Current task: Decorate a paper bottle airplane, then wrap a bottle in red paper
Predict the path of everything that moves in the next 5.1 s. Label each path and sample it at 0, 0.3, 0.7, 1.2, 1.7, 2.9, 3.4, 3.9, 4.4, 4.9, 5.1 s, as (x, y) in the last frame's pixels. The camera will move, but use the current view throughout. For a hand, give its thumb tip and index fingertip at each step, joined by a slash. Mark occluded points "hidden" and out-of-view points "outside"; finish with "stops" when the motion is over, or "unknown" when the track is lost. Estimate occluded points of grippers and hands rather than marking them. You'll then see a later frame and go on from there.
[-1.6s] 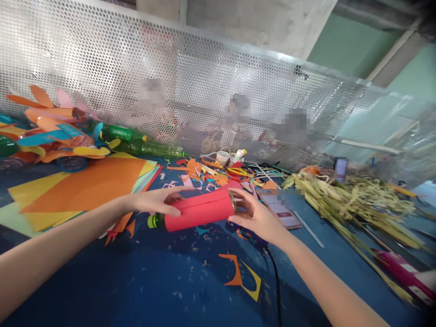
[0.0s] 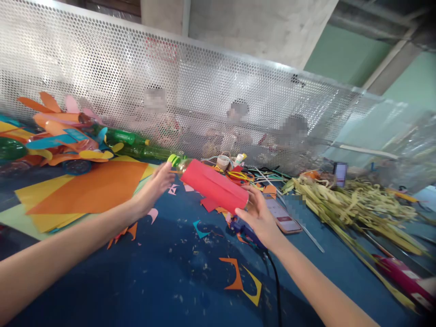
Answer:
bottle wrapped in red paper: (211, 185) (198, 198) (201, 220) (201, 224) (198, 223) (198, 223) (199, 223) (196, 208) (199, 206) (199, 207) (197, 208)
left hand: (170, 166)/(175, 163) (193, 192)/(200, 188) (201, 211)/(206, 204) (203, 209)/(202, 198) (197, 201)/(199, 196) (189, 190)/(202, 199) (190, 188)/(203, 197) (193, 190)/(193, 184) (179, 177)/(188, 180) (175, 174)/(186, 180) (175, 177)/(179, 181)
right hand: (236, 207)/(241, 190) (213, 236)/(226, 212) (209, 232)/(210, 215) (206, 234)/(210, 215) (200, 247)/(208, 213) (198, 271)/(210, 212) (198, 268)/(209, 213) (209, 236)/(209, 211) (226, 215)/(211, 211) (220, 222)/(217, 207) (214, 229)/(215, 209)

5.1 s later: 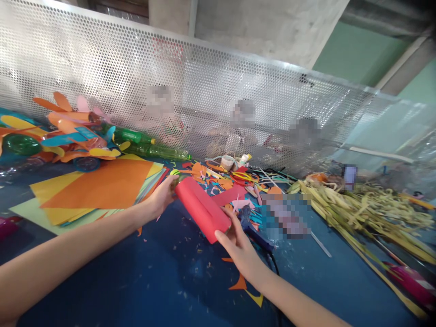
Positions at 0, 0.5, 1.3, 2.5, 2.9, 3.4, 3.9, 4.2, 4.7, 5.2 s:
bottle wrapped in red paper: (202, 207) (202, 199) (199, 192) (197, 192) (198, 192) (203, 191) (204, 191) (198, 187) (191, 180) (191, 180)
dark blue glue gun: (253, 231) (253, 231) (253, 231) hidden hidden hidden hidden hidden (246, 221) (247, 200)
left hand: (181, 176)/(184, 180) (179, 177)/(178, 179) (173, 183)/(181, 178) (174, 176)/(179, 182) (173, 174)/(182, 181) (180, 181)/(186, 178) (184, 187)/(187, 172) (184, 190)/(181, 170) (180, 187)/(173, 167) (184, 187)/(184, 175)
right hand: (219, 228)/(220, 208) (226, 221)/(235, 199) (213, 248)/(205, 234) (224, 227)/(228, 200) (224, 226)/(229, 200) (228, 220)/(234, 198) (230, 219)/(235, 197) (238, 216)/(242, 198) (256, 234)/(257, 231) (264, 219)/(251, 206)

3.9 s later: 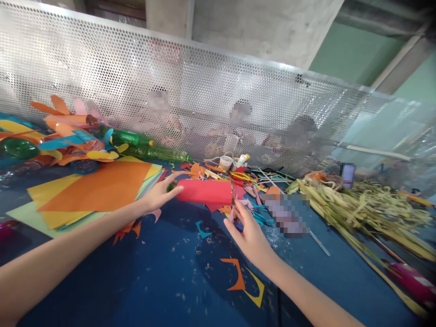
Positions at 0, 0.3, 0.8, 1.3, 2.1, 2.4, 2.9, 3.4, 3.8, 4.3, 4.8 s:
bottle wrapped in red paper: (202, 192) (197, 188) (189, 181) stops
dark blue glue gun: hidden hidden (244, 221) (245, 200) hidden hidden (247, 210) stops
long red paper strip: hidden hidden hidden hidden hidden hidden (238, 184) (239, 177) (240, 171) (241, 168) (250, 146)
short red paper piece: (227, 197) (227, 197) (227, 197) (227, 197) (221, 193) (223, 192) (216, 194) stops
left hand: (182, 188)/(185, 173) (182, 191)/(178, 172) (178, 188)/(170, 168) (181, 188)/(182, 177) (199, 218)/(204, 211) (199, 218)/(203, 211) (200, 219)/(203, 211) (200, 218)/(203, 212) (199, 217)/(203, 211) (198, 218)/(200, 212) (198, 213)/(200, 207)
right hand: (227, 219)/(233, 197) (236, 216)/(240, 198) (254, 234)/(255, 231) (262, 219)/(250, 206) (222, 202)/(217, 201) (226, 202)/(220, 199) (236, 176)/(237, 171) unknown

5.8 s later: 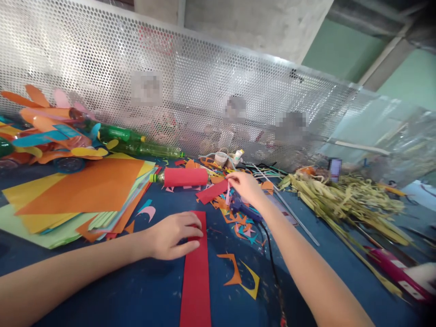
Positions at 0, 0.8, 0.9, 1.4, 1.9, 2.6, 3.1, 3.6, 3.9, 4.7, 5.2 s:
pink pen: (251, 191) (251, 191) (251, 191) (251, 191) (251, 187) (250, 182) (204, 201) (205, 206) (208, 204) (214, 198) (214, 198)
left hand: (197, 242)/(204, 240) (199, 234)/(205, 233) (199, 234)/(205, 233) (200, 234)/(205, 233) (200, 234)/(205, 233) (199, 234)/(206, 230) (194, 213)/(197, 202) (192, 213)/(193, 212) (193, 212)/(189, 217) (198, 223)/(193, 230) (207, 258)/(205, 258)
right hand: (230, 181)/(225, 181) (243, 187)/(245, 188) (242, 187)/(244, 188) (252, 182)/(253, 186) (248, 187)/(249, 188) (249, 179)/(250, 175) (206, 203)/(208, 198) (195, 199)/(200, 208) (198, 200)/(205, 208) (209, 189)/(212, 198) (208, 191)/(208, 196)

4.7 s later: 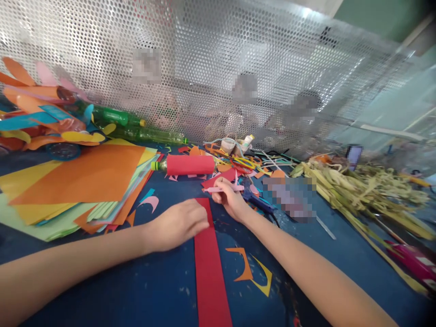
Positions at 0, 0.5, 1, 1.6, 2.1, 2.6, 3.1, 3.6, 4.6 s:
pink pen: (224, 189) (224, 189) (213, 200) (211, 202) (211, 203) (213, 200) (219, 199) (223, 200) (212, 204)
left hand: (206, 218)/(200, 224) (217, 255)/(214, 253) (214, 246)/(211, 245) stops
right hand: (218, 179)/(221, 189) (217, 181)/(216, 187) (201, 194)/(212, 200) (198, 198)/(207, 204) (197, 199)/(206, 205) (201, 195)/(210, 201) (209, 194)/(218, 200) (213, 196)/(222, 201) (201, 200)/(209, 205)

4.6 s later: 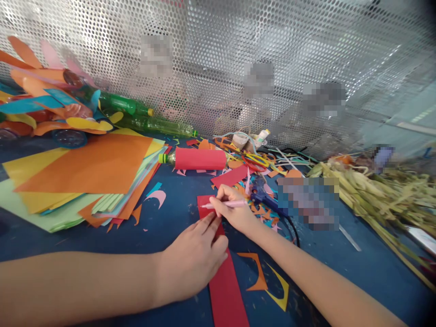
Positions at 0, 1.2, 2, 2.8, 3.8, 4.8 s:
long red paper strip: (222, 270) (204, 259) (230, 255) (224, 263) stops
pink pen: (224, 204) (234, 195) (247, 188) (229, 196) (225, 197) (235, 196)
left hand: (224, 251)/(218, 248) (235, 312)/(231, 298) (220, 207)/(218, 220) (220, 235)/(214, 233) stops
right hand: (211, 199)/(220, 205) (222, 185)/(226, 195) (240, 175)/(236, 181) (217, 188)/(224, 197) (214, 189)/(222, 197) (226, 189)/(233, 196)

